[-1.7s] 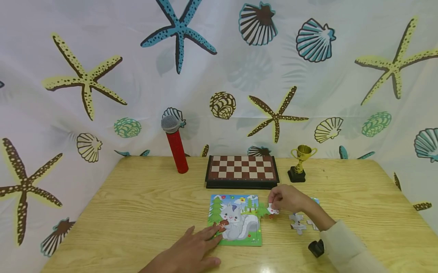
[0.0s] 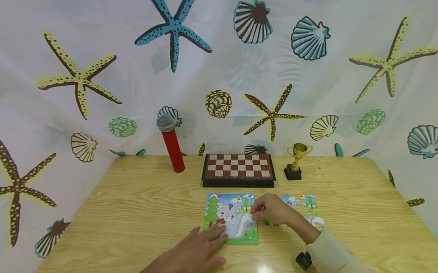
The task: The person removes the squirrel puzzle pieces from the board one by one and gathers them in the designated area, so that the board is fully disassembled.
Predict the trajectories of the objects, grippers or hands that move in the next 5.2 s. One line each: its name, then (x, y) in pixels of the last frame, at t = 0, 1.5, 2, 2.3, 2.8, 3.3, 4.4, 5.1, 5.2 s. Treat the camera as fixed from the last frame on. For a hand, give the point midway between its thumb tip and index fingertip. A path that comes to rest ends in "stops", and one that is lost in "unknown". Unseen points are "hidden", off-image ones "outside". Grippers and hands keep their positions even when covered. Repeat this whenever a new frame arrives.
corner puzzle piece with grass and tail base: (250, 235) (245, 230) (263, 229) (278, 228) (303, 234) (319, 241) (323, 242) stops
right hand: (238, 208) (232, 210) (248, 208) (261, 207) (283, 212) (295, 217) (272, 210) (230, 212) (227, 213)

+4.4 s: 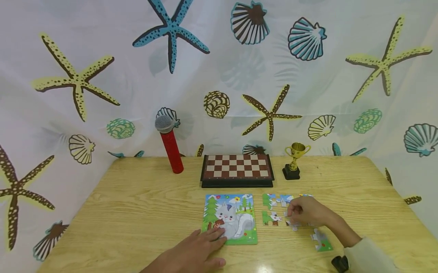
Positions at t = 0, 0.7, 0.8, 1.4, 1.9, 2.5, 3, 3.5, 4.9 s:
puzzle piece with gray squirrel body: (232, 233) (232, 233) (232, 233) (230, 233) (230, 232) (236, 229) (268, 225) (291, 236) (296, 240)
left hand: (215, 239) (208, 238) stops
right hand: (271, 209) (230, 212) (226, 213) (222, 218) (220, 216) (231, 214) (256, 208) (277, 217) (266, 213)

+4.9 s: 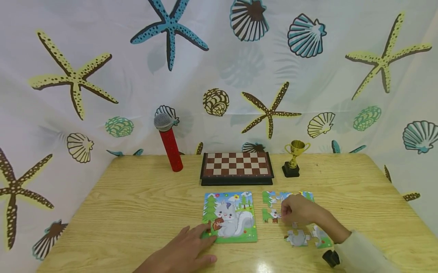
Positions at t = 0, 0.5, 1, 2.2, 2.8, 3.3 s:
corner puzzle piece with tree trunk and acorn: (212, 228) (212, 228) (212, 231) (216, 227) (243, 221) (267, 230)
left hand: (206, 238) (205, 237) (199, 232) stops
right hand: (265, 210) (233, 207) (209, 211) (206, 207) (230, 203) (251, 209)

